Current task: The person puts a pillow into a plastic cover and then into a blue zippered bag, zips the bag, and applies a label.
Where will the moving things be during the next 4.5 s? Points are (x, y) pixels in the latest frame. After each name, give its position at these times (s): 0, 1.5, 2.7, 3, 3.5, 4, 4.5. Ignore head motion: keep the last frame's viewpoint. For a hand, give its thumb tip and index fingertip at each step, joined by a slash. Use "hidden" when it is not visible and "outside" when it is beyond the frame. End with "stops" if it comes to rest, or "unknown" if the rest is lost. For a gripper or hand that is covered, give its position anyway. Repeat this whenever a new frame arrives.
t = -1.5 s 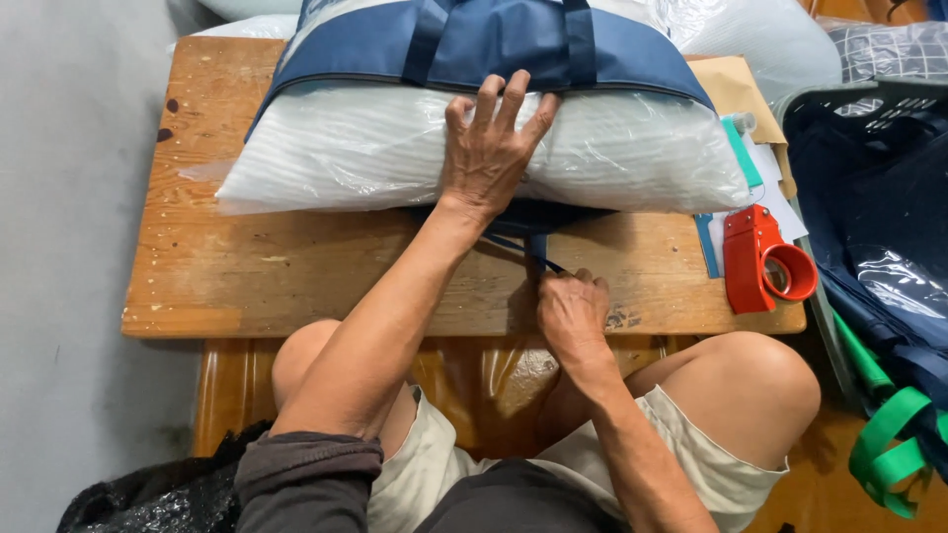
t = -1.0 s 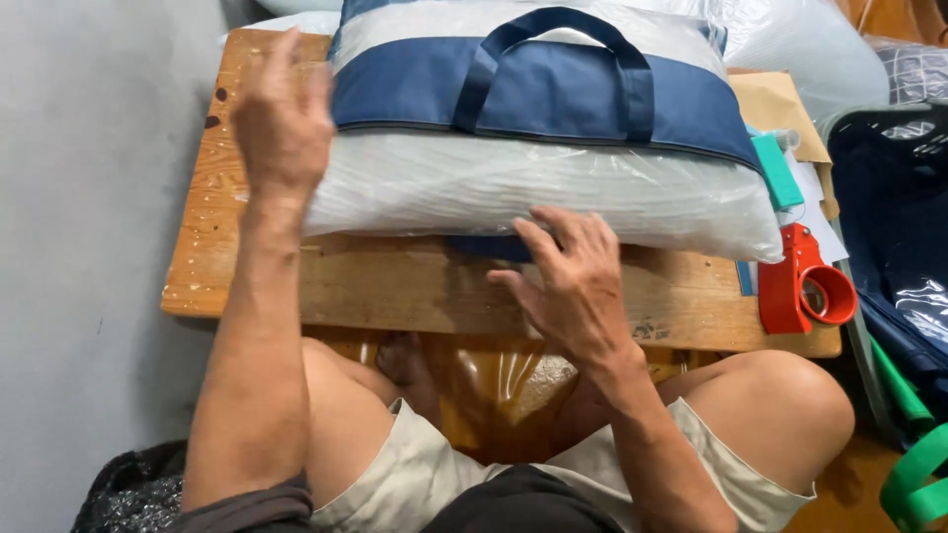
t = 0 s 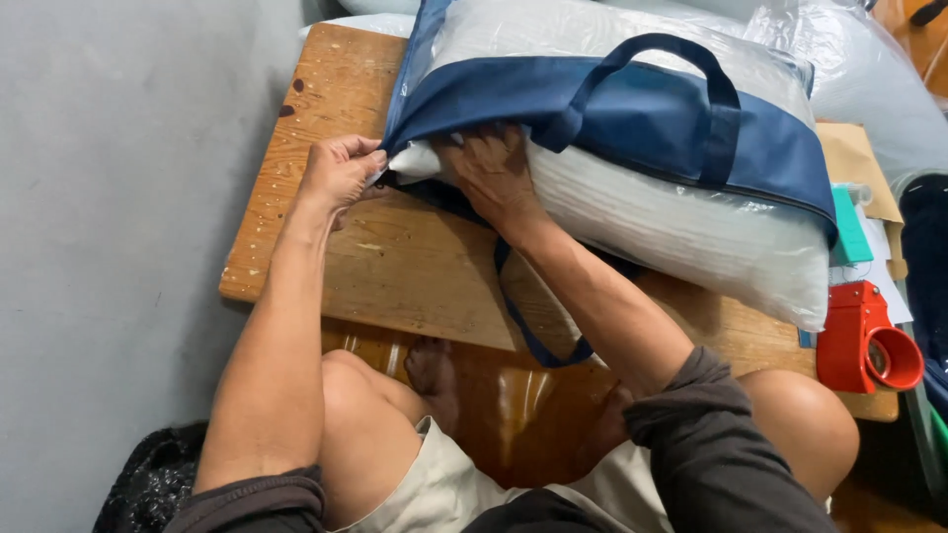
white pillow in plastic cover: (615, 170) (558, 178) (574, 183) (565, 178) (573, 162) (590, 130) (598, 120)
blue and clear zippered bag: (615, 104) (597, 115) (595, 125) (618, 126) (610, 125) (617, 133) (621, 145)
left hand: (386, 154)/(388, 146) (719, 275)/(799, 249) (718, 276)/(726, 245) (646, 265)/(670, 204) (647, 218)/(671, 191) (637, 192)/(667, 184) (632, 215)/(655, 208)
right hand: (458, 144)/(446, 147) (810, 263)/(795, 263) (808, 297)/(816, 281) (689, 332)/(717, 313) (549, 379)/(566, 378) (587, 405)/(606, 425) (593, 418)/(615, 440)

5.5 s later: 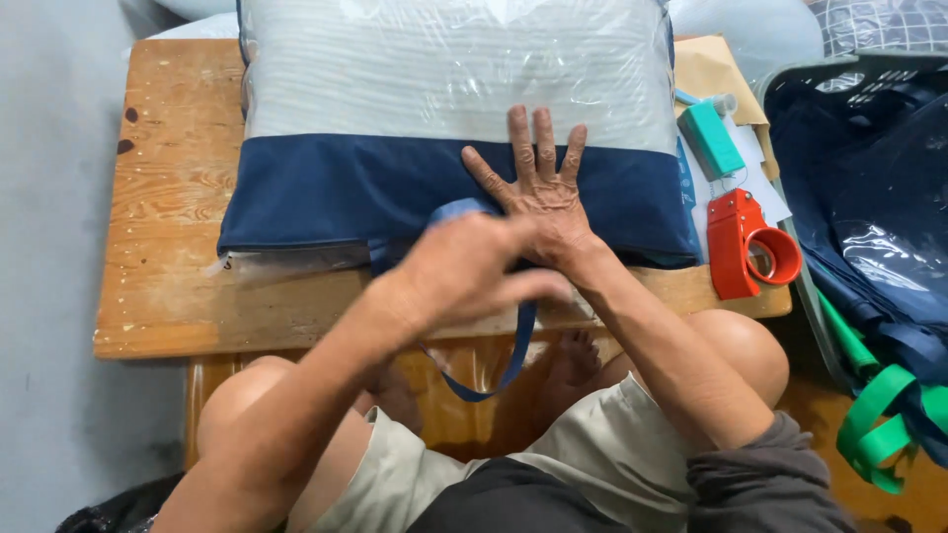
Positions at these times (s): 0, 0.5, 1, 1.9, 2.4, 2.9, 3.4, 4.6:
white pillow in plastic cover: (459, 86) (458, 95) (456, 90) (459, 89) (456, 104) (462, 88) (463, 120) (457, 117)
blue and clear zippered bag: (459, 126) (457, 122) (456, 105) (460, 101) (456, 115) (465, 118) (464, 139) (460, 140)
left hand: (573, 293)/(556, 245) (430, 94)/(395, 27) (435, 80)/outside (446, 69)/outside (483, 46)/outside outside outside (274, 151)/(196, 119)
right hand: (462, 220)/(462, 151) (528, 31)/outside (553, 6)/outside outside (464, 100)/(496, 18) outside outside (605, 96)/(669, 49)

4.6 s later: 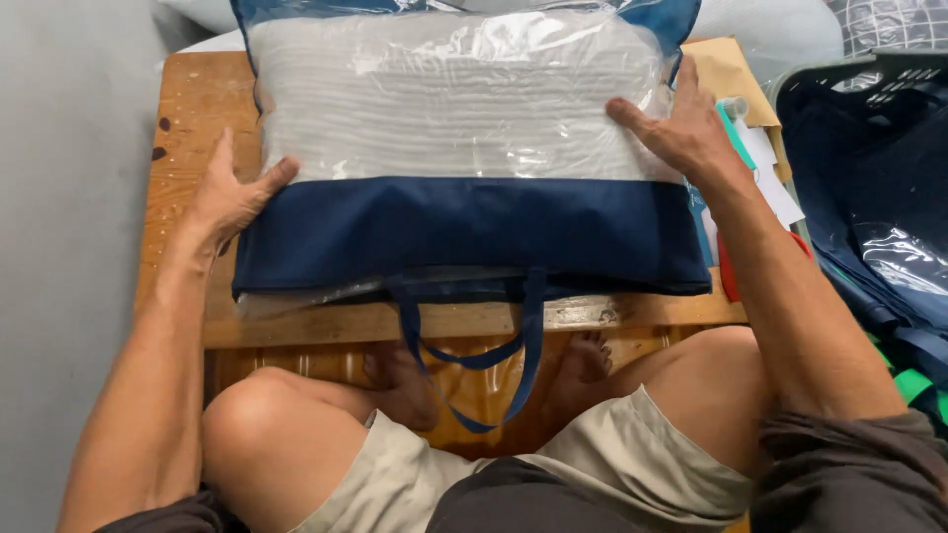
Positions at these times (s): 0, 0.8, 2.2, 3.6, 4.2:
left hand: (294, 159)/(223, 130) (439, 188)/(397, 123) (433, 74)/(370, 16) outside (503, 88)/(462, 24)
right hand: (610, 104)/(675, 57) (505, 193)/(537, 102) (575, 104)/(625, 57) (698, 25)/(708, 39) (545, 37)/(580, 32)

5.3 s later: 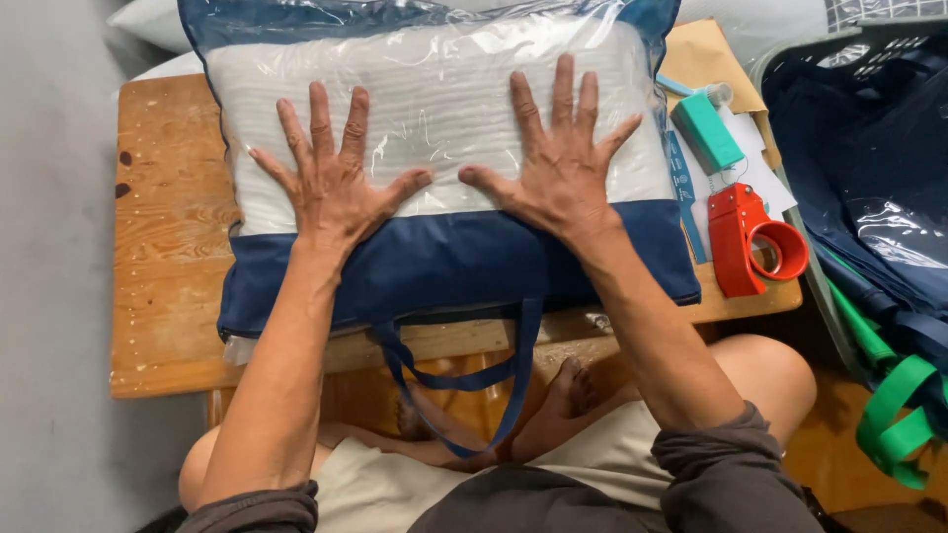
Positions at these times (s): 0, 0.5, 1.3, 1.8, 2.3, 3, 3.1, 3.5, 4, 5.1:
left hand: (427, 177)/(360, 88) (438, 232)/(374, 133) (379, 307)/(339, 237) (342, 295)/(282, 248) (357, 311)/(281, 253) (365, 304)/(283, 255) (366, 307)/(282, 256) (362, 298)/(280, 255) (360, 299)/(279, 256) (360, 291)/(283, 252)
right hand: (464, 173)/(514, 69) (467, 182)/(527, 87) (452, 294)/(453, 223) (481, 270)/(473, 244) (808, 165)/(807, 163) (743, 188)/(773, 193) (730, 185)/(769, 190) (719, 180)/(757, 183) (707, 180)/(772, 165) (750, 133)/(749, 124)

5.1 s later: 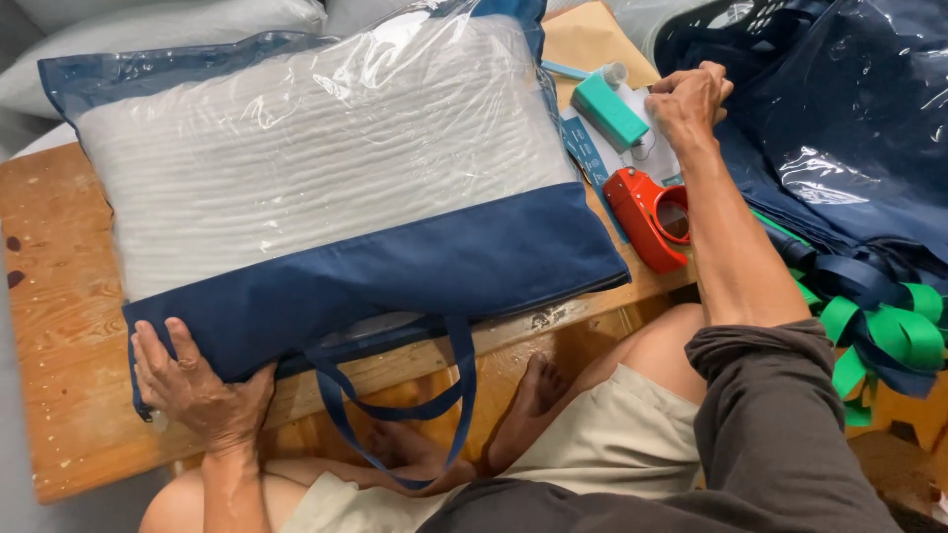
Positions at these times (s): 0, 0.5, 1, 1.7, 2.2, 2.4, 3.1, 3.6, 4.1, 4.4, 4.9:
QOZY label card: (640, 136) (662, 115) (609, 156) (485, 254) (341, 201) (349, 206) (348, 217) (352, 205) (345, 203) (352, 194) (318, 166)
teal brush: (609, 113) (609, 113) (609, 113) (609, 113) (573, 117) (612, 75) (320, 93) (426, 115) (377, 136) (320, 233) (302, 187)
left hand: (276, 341)/(170, 322) (275, 339)/(168, 322) (291, 372)/(152, 330) (461, 281)/(443, 280) (282, 201)/(273, 182) (287, 231)/(261, 174) (301, 230)/(255, 213) (298, 228)/(275, 208) (283, 224)/(280, 188) (285, 238)/(279, 191) (330, 244)/(329, 232)
right hand: (653, 105)/(650, 96) (687, 54)/(695, 54) unknown

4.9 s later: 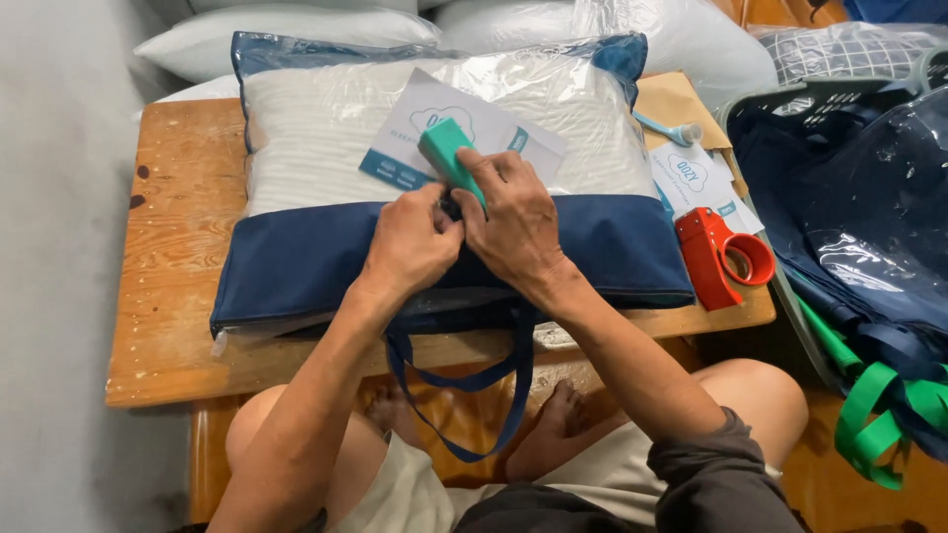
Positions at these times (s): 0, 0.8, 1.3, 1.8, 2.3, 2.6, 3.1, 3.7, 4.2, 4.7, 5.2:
QOZY label card: (462, 148) (463, 164) (467, 168) (525, 144) (476, 206) (486, 187) (478, 162) (478, 152) (469, 163) stops
teal brush: (453, 160) (553, 118) (569, 164) (754, 103) (462, 112) (460, 171) (577, 101) (444, 239) (600, 248) (705, 173) (711, 172)
left hand: (457, 214)/(455, 205) (469, 239)/(448, 183) (470, 240)/(452, 190) (473, 181)/(455, 161) (447, 212)/(432, 193) (447, 210)/(433, 192) (429, 168)/(437, 172) (439, 164)/(435, 163) (434, 167)/(429, 161) (429, 176)/(433, 166) (432, 176)/(435, 164)
right hand: (458, 194)/(461, 153) (534, 153)/(547, 120) (556, 197)/(569, 162) (695, 148)/(752, 114) (476, 141)/(460, 112) (473, 195)/(463, 165) (578, 134)/(586, 88) (467, 245)/(447, 231) (623, 260)/(603, 224) (697, 196)/(714, 173) (769, 289)/(790, 281)

